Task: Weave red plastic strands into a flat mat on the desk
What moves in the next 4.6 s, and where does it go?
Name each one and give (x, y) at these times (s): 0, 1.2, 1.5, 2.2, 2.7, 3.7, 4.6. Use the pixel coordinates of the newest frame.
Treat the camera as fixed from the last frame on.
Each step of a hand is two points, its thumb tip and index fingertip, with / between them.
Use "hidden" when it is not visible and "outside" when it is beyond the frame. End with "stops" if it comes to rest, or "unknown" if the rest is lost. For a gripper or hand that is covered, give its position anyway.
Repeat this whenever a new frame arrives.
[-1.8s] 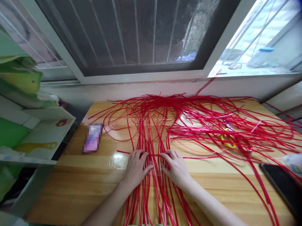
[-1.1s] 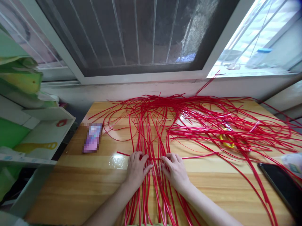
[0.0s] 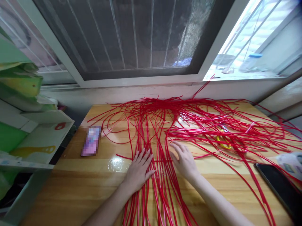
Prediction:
red plastic strand: hidden (179, 149) (185, 155) (204, 153) (205, 153) (207, 155) (203, 150)
left hand: (154, 172)/(154, 155) (163, 167)/(154, 144) (151, 141)/(154, 146) (166, 152)/(166, 150) (166, 150)/(167, 149) (165, 156)/(169, 152) (161, 154)/(162, 154)
right hand: (172, 151)/(169, 144) (182, 151)/(178, 151) (190, 154)/(185, 155) (178, 150)/(181, 155) (187, 150)/(190, 156) (180, 154)/(184, 159) (163, 159)/(161, 158)

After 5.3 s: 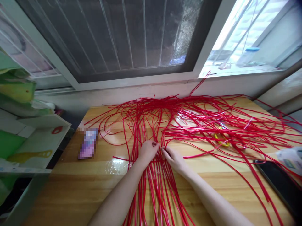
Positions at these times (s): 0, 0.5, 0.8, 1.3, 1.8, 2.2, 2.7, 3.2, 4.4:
red plastic strand: (203, 149) (203, 149) (203, 150) (203, 149) (202, 151) (201, 155) (198, 156) (200, 158) (201, 167)
left hand: (159, 144)/(159, 147) (158, 140)/(157, 136) (159, 136)/(155, 132) (158, 136)/(158, 138) (159, 151)/(163, 145) (154, 155)/(155, 147) (153, 144)/(155, 145) (157, 139)/(155, 142) (155, 140)/(155, 139)
right hand: (163, 150)/(161, 152) (164, 150)/(161, 151) (164, 152)/(161, 152) (163, 150)/(161, 151) (162, 151)/(159, 151) (160, 157)/(157, 153) (161, 154)/(158, 154) (162, 153)/(160, 152) (161, 150)/(160, 152)

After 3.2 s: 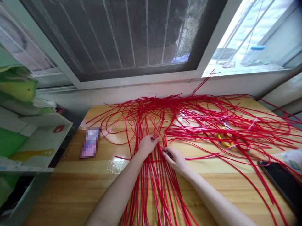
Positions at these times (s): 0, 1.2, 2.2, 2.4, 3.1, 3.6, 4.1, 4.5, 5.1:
red plastic strand: (203, 159) (204, 167) (203, 168) (199, 159) (200, 158) (201, 160) (199, 160) (198, 158) (191, 155)
left hand: (159, 138)/(157, 142) (157, 140)/(157, 139) (157, 146)/(159, 145) (153, 150)/(153, 147) (157, 144)/(157, 141) (159, 143)/(156, 142) (160, 152)/(165, 149) (151, 149)/(153, 144) (147, 139)/(151, 143)
right hand: (164, 153)/(162, 152) (163, 150)/(162, 152) (164, 152)/(160, 151) (164, 158)/(159, 150) (160, 150)/(161, 154) (161, 150)/(161, 154) (162, 152)/(158, 150) (162, 155)/(158, 148) (156, 151)/(157, 155)

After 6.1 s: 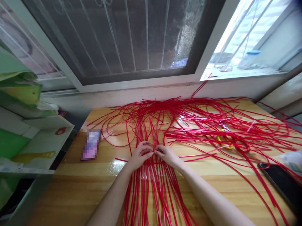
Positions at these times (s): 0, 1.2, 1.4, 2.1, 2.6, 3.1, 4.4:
red plastic strand: (191, 156) (189, 155) (189, 156) (190, 156) (190, 157) (189, 157) (184, 154)
left hand: (153, 153)/(153, 151) (145, 156)/(148, 155) (147, 152)/(148, 150) (149, 150)/(147, 149) (152, 158)/(152, 157) (152, 170)/(151, 168) (145, 156)/(147, 154)
right hand: (155, 152)/(156, 155) (152, 153)/(151, 155) (152, 153)/(150, 154) (152, 153)/(150, 153) (152, 154)/(151, 154) (152, 151)/(151, 152) (149, 153)/(147, 155)

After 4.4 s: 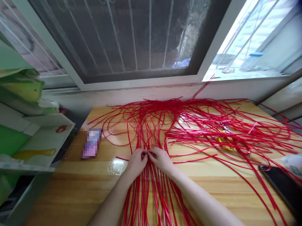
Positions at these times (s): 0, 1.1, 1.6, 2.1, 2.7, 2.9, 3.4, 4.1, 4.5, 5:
red plastic strand: (185, 154) (186, 155) (185, 155) (183, 156) (181, 154) (181, 153) (181, 153) (181, 154) (178, 155) (175, 154)
left hand: (146, 156)/(148, 154) (147, 140)/(145, 140) (148, 150)/(148, 148) (142, 148)/(143, 141) (137, 156)/(139, 148) (142, 159)/(146, 157) (144, 150)/(143, 148) (147, 157)/(148, 155) (140, 149)/(137, 140) (135, 152)/(126, 141)
right hand: (150, 153)/(148, 154) (151, 153)/(149, 154) (151, 150)/(150, 152) (152, 157)/(148, 151) (147, 154)/(148, 157) (148, 154)/(148, 158) (148, 154)/(149, 158) (148, 152)/(146, 153) (148, 154)/(147, 155) (143, 162)/(142, 155)

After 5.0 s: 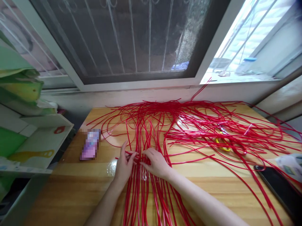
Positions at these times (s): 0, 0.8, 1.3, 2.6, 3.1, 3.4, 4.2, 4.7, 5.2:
left hand: (135, 153)/(126, 142) (139, 150)/(141, 147) (140, 149)/(139, 144) (142, 159)/(146, 160) (140, 153)/(136, 151) (131, 148)/(135, 147) (134, 152)/(139, 146) (137, 161)/(143, 148) (137, 151)/(140, 146)
right hand: (143, 163)/(142, 156) (143, 154)/(143, 152) (144, 154)/(144, 153) (144, 154)/(144, 154) (145, 153)/(143, 149) (150, 151)/(148, 146) (139, 159)/(137, 152) (140, 156)/(139, 152) (141, 153)/(139, 154)

